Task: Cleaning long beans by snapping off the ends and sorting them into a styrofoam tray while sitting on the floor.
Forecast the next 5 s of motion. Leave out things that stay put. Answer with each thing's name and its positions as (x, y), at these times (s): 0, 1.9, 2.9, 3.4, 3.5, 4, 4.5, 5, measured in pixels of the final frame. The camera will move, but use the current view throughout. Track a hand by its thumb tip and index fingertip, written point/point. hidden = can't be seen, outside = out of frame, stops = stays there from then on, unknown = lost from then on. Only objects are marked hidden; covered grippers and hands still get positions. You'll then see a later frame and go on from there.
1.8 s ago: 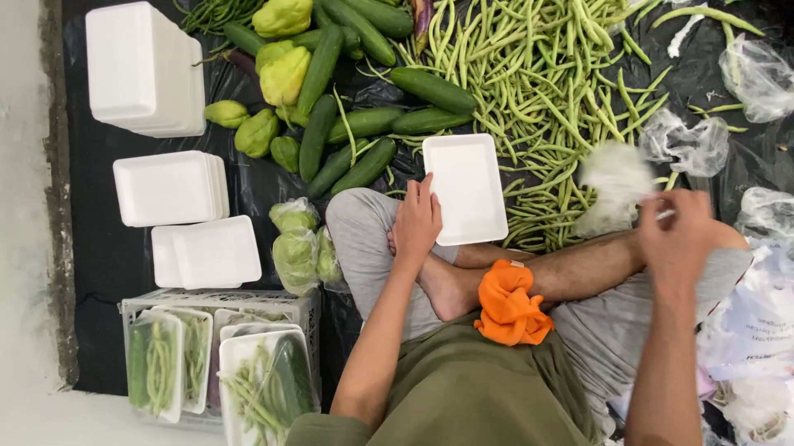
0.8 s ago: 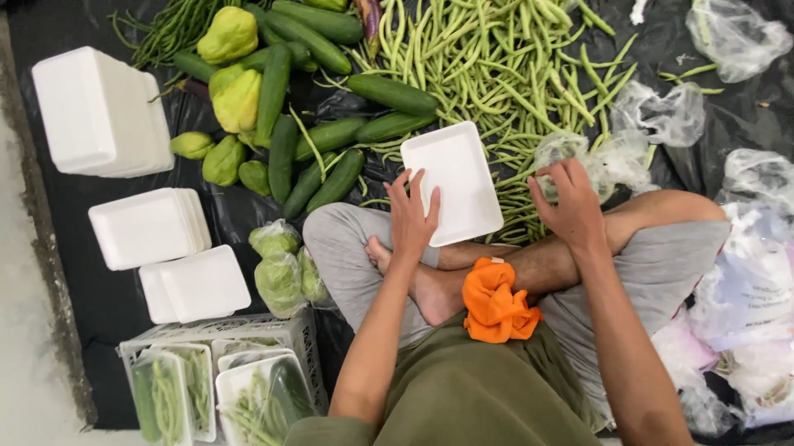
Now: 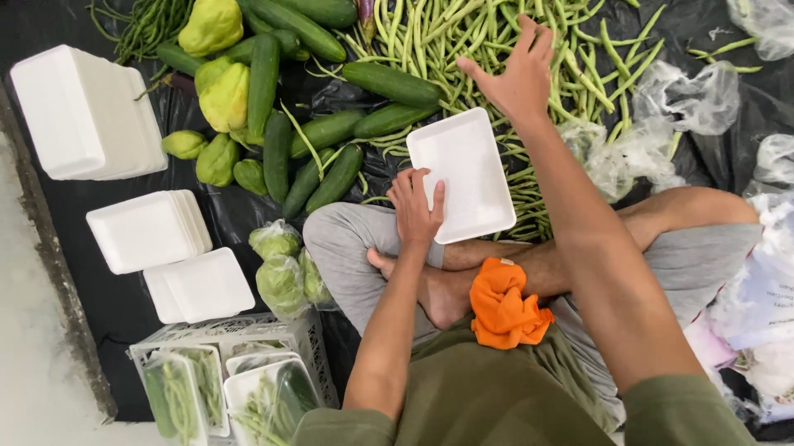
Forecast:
white styrofoam tray: (462, 175) (463, 175) (474, 174) (481, 175) (482, 177) (462, 176) (398, 203) (408, 199)
crumpled clear plastic bag: (581, 144) (581, 144) (581, 144) (581, 144) (581, 144) (581, 144) (581, 144) (574, 179)
handful of green beans: hidden hidden (531, 24) (546, 17) (565, 22) (618, 79) (504, 126) hidden
left hand: (442, 184)/(427, 171) (441, 183)/(433, 170) (448, 179)/(441, 173) (452, 180)/(434, 162) (443, 179)/(434, 163) (439, 189)/(408, 152) (371, 222)/(370, 207) (379, 216)/(376, 202)
right hand: (457, 58)/(520, 14) (460, 70)/(475, 8) (493, 39)/outside (544, 46)/outside (559, 56)/outside (594, 127)/(638, 85) (488, 155)/(521, 104) (565, 207)/(595, 166)

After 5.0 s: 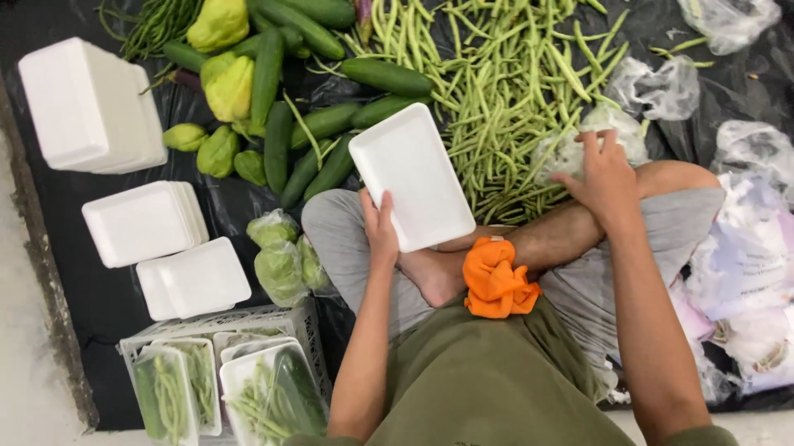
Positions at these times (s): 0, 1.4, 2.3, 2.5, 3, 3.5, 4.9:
white styrofoam tray: (412, 177) (414, 181) (418, 184) (419, 185) (418, 184) (417, 181) (423, 191)
crumpled clear plastic bag: (562, 156) (603, 121) stops
a few long green beans: hidden hidden hidden hidden hidden (511, 112) (545, 195)
left hand: (385, 192)/(381, 182) (394, 189)/(393, 182) (402, 189)/(400, 179) (401, 189)/(399, 179) (401, 189)/(400, 179) (403, 188)/(399, 178) (410, 186)/(400, 167)
right hand: (556, 182)/(580, 142) (472, 160)/(509, 141) (488, 181)/(504, 161) (481, 182)/(501, 157) (534, 146)/(524, 152) (483, 129)/(505, 107) (548, 203)/(547, 177)

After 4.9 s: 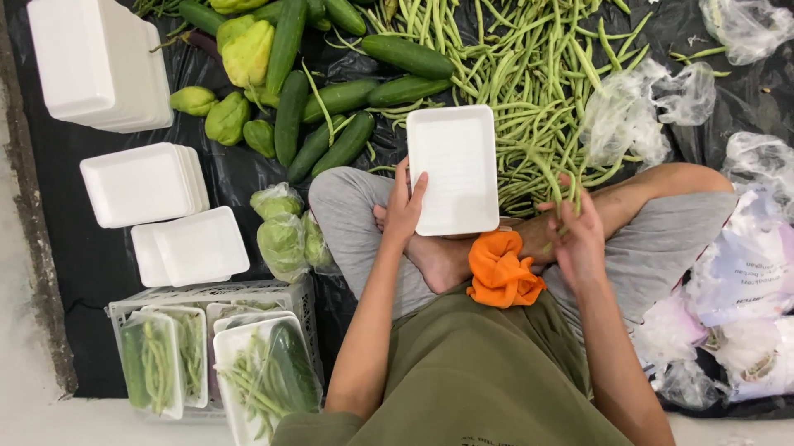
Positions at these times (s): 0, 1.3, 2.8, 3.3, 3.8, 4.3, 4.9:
white styrofoam tray: (453, 170) (442, 145) (442, 145) (442, 145) (438, 146) (402, 149) (350, 161)
orange cloth: (502, 270) (501, 281) (501, 296) (487, 260) stops
a few long green beans: (558, 192) (518, 192) (459, 119) (452, 201) (386, 206) (383, 188) (343, 211)
left hand: (424, 174)/(415, 155) (474, 248)/(478, 258) (506, 291)/(500, 294) (453, 192)/(434, 181) (374, 191)/(394, 204) (381, 186)/(400, 191) (372, 207)/(365, 225)
right hand: (561, 199)/(561, 175) (514, 207)/(504, 209) (490, 118)/(476, 113) (477, 222)/(465, 202) (488, 163)/(503, 150) (459, 196)/(471, 198) (420, 189)/(417, 139)

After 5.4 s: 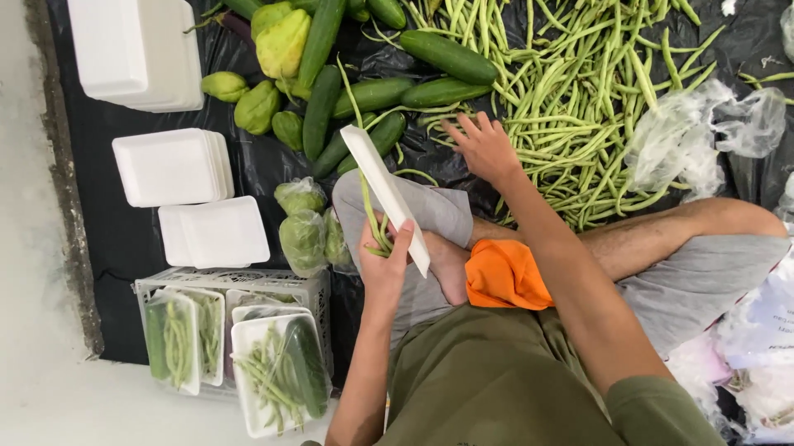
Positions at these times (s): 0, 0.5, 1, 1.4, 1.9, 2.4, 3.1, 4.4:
white styrofoam tray: (385, 198) (396, 196) (392, 198) (401, 203) (393, 209) (400, 212) (474, 162) (479, 159)
a few long green beans: (375, 221) (384, 219) (382, 221) (389, 225) (382, 229) (389, 230) (458, 195) (423, 151)
left hand: (407, 220)/(398, 237) (418, 218)/(407, 235) (414, 220)/(407, 237) (422, 223)/(412, 240) (416, 229)/(407, 245) (423, 230)/(412, 247) (455, 199)/(469, 193) (427, 155)/(425, 160)
right hand: (451, 146)/(448, 124) (445, 139)/(458, 108) (535, 148)/(544, 131) (477, 149)/(474, 142) (440, 175)/(435, 159) (504, 153)/(499, 125) (556, 166)/(558, 151) (533, 202)/(511, 172)

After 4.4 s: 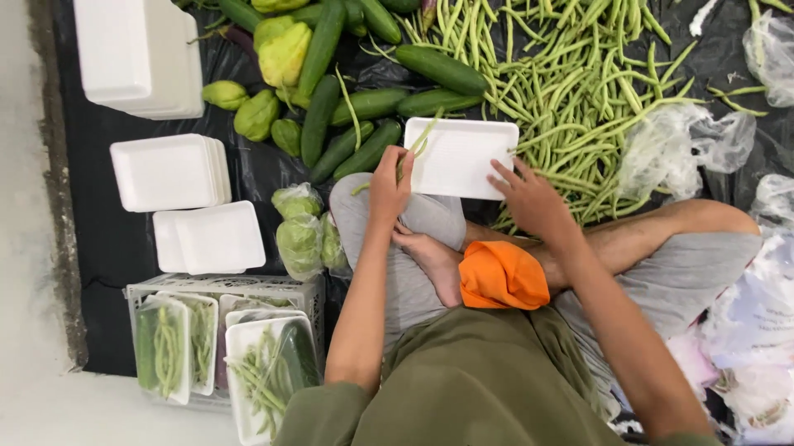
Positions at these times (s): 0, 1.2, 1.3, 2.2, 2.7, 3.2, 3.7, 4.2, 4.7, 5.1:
orange cloth: (502, 275) (502, 275) (502, 275) (502, 275) (520, 280) (499, 263) (466, 221) (516, 246) (480, 273) (498, 256)
a few long green beans: (409, 151) (419, 182) (436, 192) (519, 202) (584, 213) (560, 231) (543, 238) (532, 223) (507, 245) (550, 225)
left hand: (413, 155)/(411, 161) (427, 183)/(439, 181) (447, 193)/(460, 184) (504, 228)/(507, 219) (525, 303)/(503, 261) (472, 246)/(474, 226) (427, 239)/(448, 212) (532, 287)/(495, 248) (489, 244)/(476, 248) (493, 249)/(507, 262)
right hand: (512, 203)/(491, 175) (543, 233)/(529, 212) (540, 229)/(534, 216) (531, 204)/(506, 182) (596, 181)/(584, 187) (560, 205)/(545, 199) (543, 215)/(532, 220) (516, 246)/(510, 239) (487, 245)/(484, 243) (535, 215)/(536, 211)

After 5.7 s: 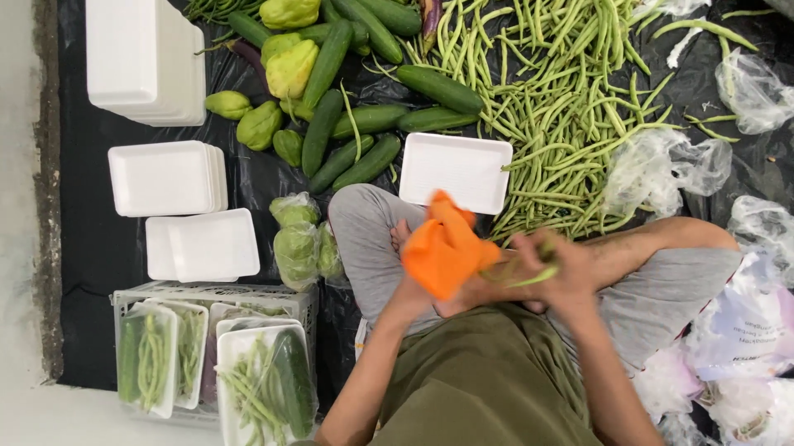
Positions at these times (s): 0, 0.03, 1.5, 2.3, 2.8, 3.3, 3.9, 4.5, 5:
orange cloth: (447, 249) (451, 245) (478, 263) (462, 261) (475, 252) (481, 271) (480, 231) (473, 265) (472, 268)
a few long green beans: (536, 268) (526, 274) (533, 288) (492, 277) (518, 264) (592, 233) (509, 268) (519, 264) (567, 249)
left hand: (494, 281)/(485, 236) (496, 282)/(485, 233) (470, 277)/(491, 257) (458, 252)/(456, 231) (478, 256)/(481, 245) (479, 270)/(495, 270) (467, 273)/(481, 260) (477, 270)/(503, 272) (470, 277)/(487, 262)
right hand: (516, 244)/(527, 254) (507, 249)/(516, 259) (502, 265)/(497, 252) (473, 263)/(478, 263) (500, 252)/(494, 242) (575, 207)/(581, 204) (492, 256)/(483, 249) (496, 252)/(504, 249) (553, 227)/(560, 219)

